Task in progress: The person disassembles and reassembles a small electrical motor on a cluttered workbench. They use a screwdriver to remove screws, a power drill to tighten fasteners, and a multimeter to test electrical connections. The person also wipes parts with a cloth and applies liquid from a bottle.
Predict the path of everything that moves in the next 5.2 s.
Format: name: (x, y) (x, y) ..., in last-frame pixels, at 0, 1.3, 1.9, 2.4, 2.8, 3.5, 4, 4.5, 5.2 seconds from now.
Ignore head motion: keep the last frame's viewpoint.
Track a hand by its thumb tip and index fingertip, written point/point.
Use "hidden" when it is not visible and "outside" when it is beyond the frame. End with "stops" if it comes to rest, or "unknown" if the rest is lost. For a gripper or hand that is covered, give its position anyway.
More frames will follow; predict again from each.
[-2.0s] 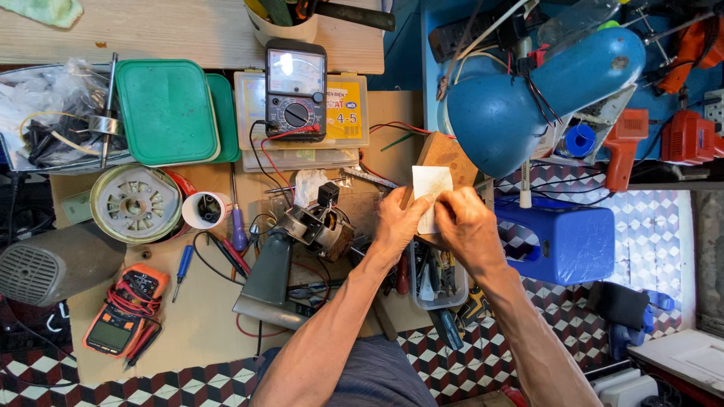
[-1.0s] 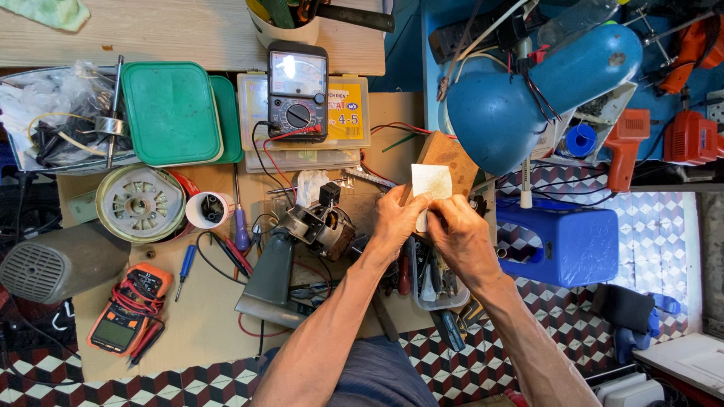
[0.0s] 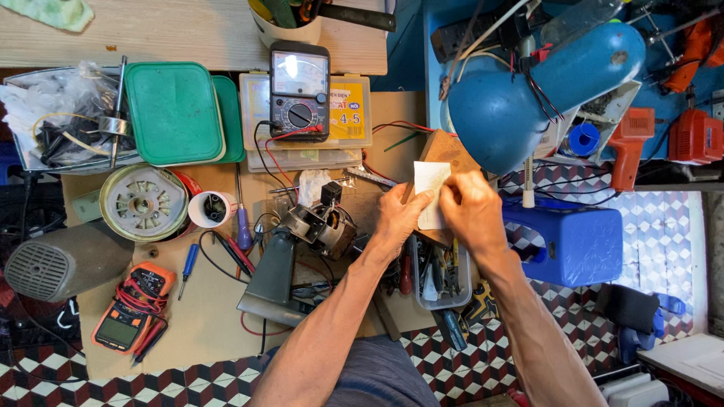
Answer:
white sandpaper sheet: (431, 192) (436, 196) (434, 196) (436, 196) (435, 196) (431, 193) (429, 195) (437, 206) (168, 354)
flat brown wooden block: (447, 170) (449, 181) (450, 179) (450, 179) (449, 179) (445, 174) (444, 174) (452, 186) (178, 340)
small metal bushing: hidden (474, 173) (475, 171) (474, 170) (475, 173) (445, 201) hidden hidden hidden
left hand: (429, 195)/(425, 188) (431, 195)/(428, 186) (431, 194)/(429, 187) (432, 194)/(428, 187) (431, 194)/(426, 186) (427, 195)/(422, 189) (427, 197)/(422, 188) (438, 202)/(442, 194) (160, 364)/(165, 342)
right hand: (443, 193)/(446, 190) (486, 177)/(480, 175) (486, 174)/(477, 170) (484, 176)/(486, 169) (478, 180)/(480, 168) (444, 210)/(451, 193) (443, 198)/(449, 194) (459, 203)/(463, 205) (392, 310)/(392, 298)

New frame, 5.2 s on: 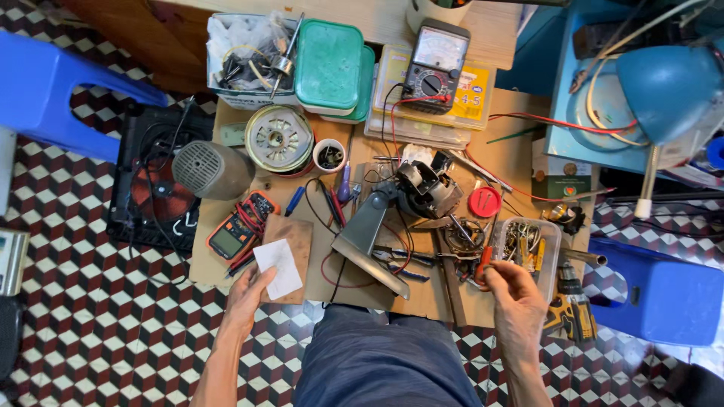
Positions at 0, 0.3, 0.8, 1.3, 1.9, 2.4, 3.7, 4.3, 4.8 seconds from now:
white sandpaper sheet: (277, 268) (294, 259) (306, 243) stops
flat brown wooden block: (287, 259) (305, 248) (320, 228) stops
small metal bushing: hidden hidden (510, 237) (508, 209) (521, 200) hidden hidden hidden (577, 175)
crumpled white tissue: (417, 156) (417, 156) (417, 156) (417, 156) (420, 156) (543, 164) (555, 179) (542, 180) (499, 143)
left hand: (272, 272)/(274, 260) (294, 257)/(282, 254) (418, 150)/(423, 146) (410, 157)/(407, 158) (414, 158)/(414, 153) (545, 153)/(548, 149) (573, 175)/(585, 165) (562, 168)/(561, 174) (524, 147)/(525, 122)
right hand: (492, 273)/(492, 265) (484, 287)/(482, 279) (518, 241)/(513, 238) (514, 214)/(509, 212) (528, 203)/(522, 202) (561, 173)/(553, 164) (598, 174)/(583, 176) (593, 177)/(588, 167) (590, 183)/(574, 173)

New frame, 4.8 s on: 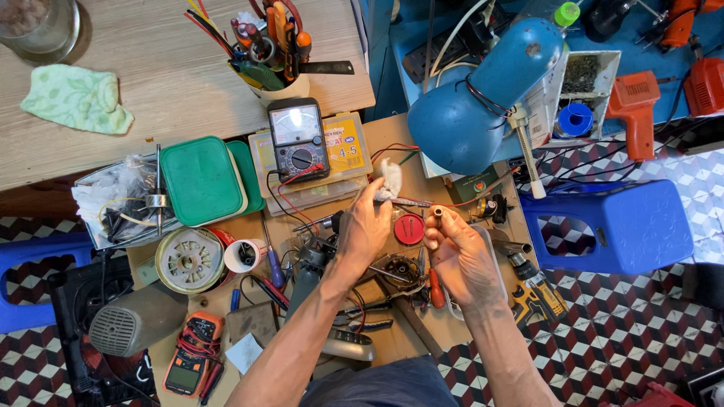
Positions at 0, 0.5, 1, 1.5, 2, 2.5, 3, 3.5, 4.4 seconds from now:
small metal bushing: (438, 211) (439, 306) (453, 352) (405, 283) (397, 282) (384, 278) (379, 274) (381, 274) (360, 262)
crumpled white tissue: (388, 181) (400, 167) stops
electric fan motor on grey stand: (324, 251) (324, 251) (324, 251) (341, 260) (345, 260) (343, 261) (344, 259) (345, 256) (342, 252)
left hand: (388, 197)/(379, 174) (365, 230)/(378, 217) (314, 255)/(305, 240) (371, 284)/(337, 233) (367, 277)/(341, 237) (363, 276)/(343, 242) (364, 276)/(342, 243) (366, 273)/(341, 239) (359, 264)/(334, 234)
right hand: (451, 216)/(435, 211) (466, 301)/(438, 302) (466, 305)/(453, 295) (415, 286)/(409, 282) (406, 283)/(399, 277) (390, 275)/(384, 281) (383, 265)/(376, 284) (384, 282)/(382, 275) (365, 268)/(368, 264)

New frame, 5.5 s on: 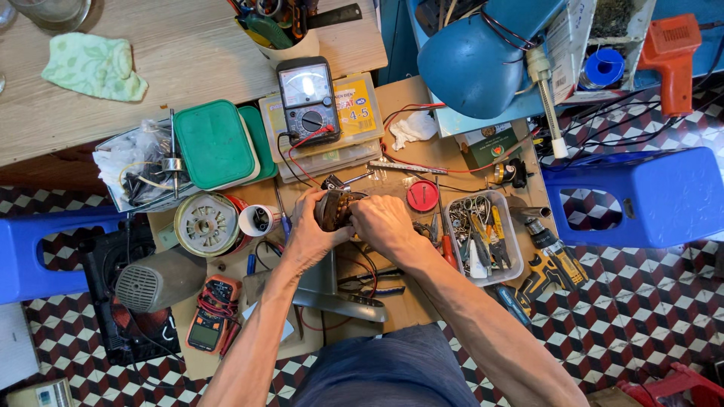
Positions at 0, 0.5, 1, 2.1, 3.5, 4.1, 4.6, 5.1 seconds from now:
left hand: (352, 233)/(325, 193) (348, 228)/(323, 193) (344, 226)/(319, 190) (341, 223)/(319, 189) (345, 226)/(322, 192) stops
right hand: (354, 218)/(360, 218) (471, 207)/(471, 203) (413, 206)/(407, 182) (415, 207)/(413, 181) (417, 244)/(421, 234) (423, 251)/(412, 234) (425, 250)/(414, 236) (415, 247)/(410, 235)

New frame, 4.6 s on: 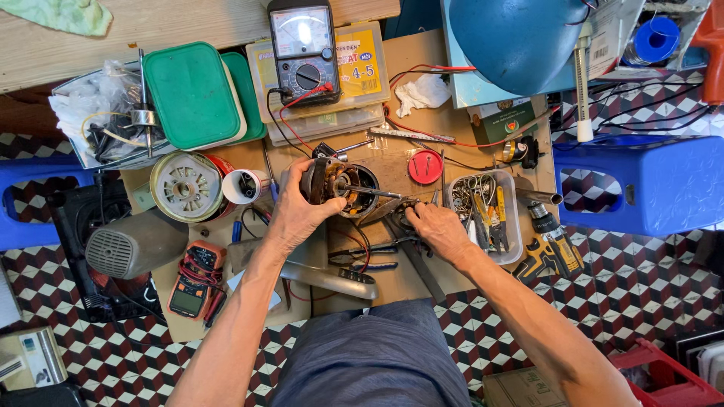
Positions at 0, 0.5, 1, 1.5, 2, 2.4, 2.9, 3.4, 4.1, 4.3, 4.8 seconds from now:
crumpled white tissue: (422, 94) (422, 94) (422, 94) (422, 94) (422, 94) (422, 94) (422, 94) (422, 94) (422, 94) (422, 94) (418, 110)
small thin washer: hidden hidden (418, 200) (421, 204) (404, 202) (408, 205) (393, 202) (372, 199) hidden hidden hidden
right hand: (422, 225)/(412, 209) (413, 223)/(409, 210) (426, 209)/(421, 196) (429, 209)/(420, 200) (407, 214)/(408, 195) (409, 216)/(410, 198) (393, 214)/(395, 196) (376, 208)/(377, 192) (352, 204)/(355, 184) (427, 149)/(425, 147) (417, 113)/(423, 107)

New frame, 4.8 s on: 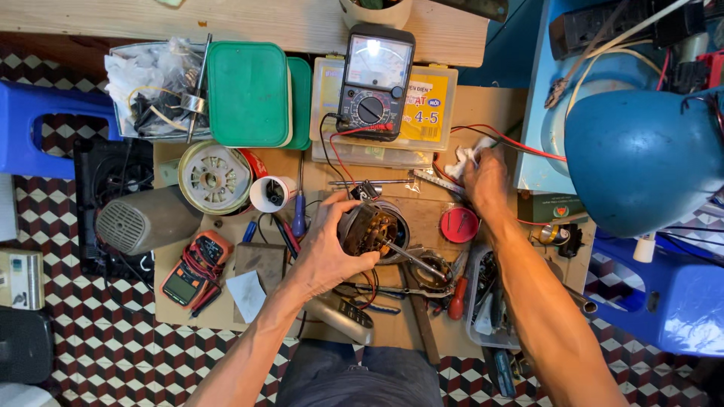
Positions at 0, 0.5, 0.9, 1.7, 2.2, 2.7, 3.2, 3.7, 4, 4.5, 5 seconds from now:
crumpled white tissue: (468, 157) (409, 235) (404, 237) (426, 224) (463, 224) (479, 155) stops
electric fan motor on grey stand: (368, 231) (370, 229) (368, 229) (372, 229) (372, 228) (372, 224) (374, 216) (377, 222) stops
clear oil bottle with green cap: hidden hidden hidden hidden hidden outside outside outside (522, 346) (401, 331) (397, 324)
left hand: (376, 257)/(357, 202) (379, 256)/(361, 202) (382, 260)/(362, 202) (383, 260)/(361, 201) (383, 257)/(361, 200) (381, 249)/(360, 195) (383, 242)/(364, 187) (384, 249)/(366, 200) stops
right hand: (468, 161)/(475, 157) (409, 264)/(411, 249) (393, 252)/(397, 240) (415, 241)/(408, 238) (455, 255)/(448, 248) (528, 210)/(518, 213) outside outside (576, 336)/(551, 309) (404, 298)/(394, 303) (394, 293)/(389, 293)

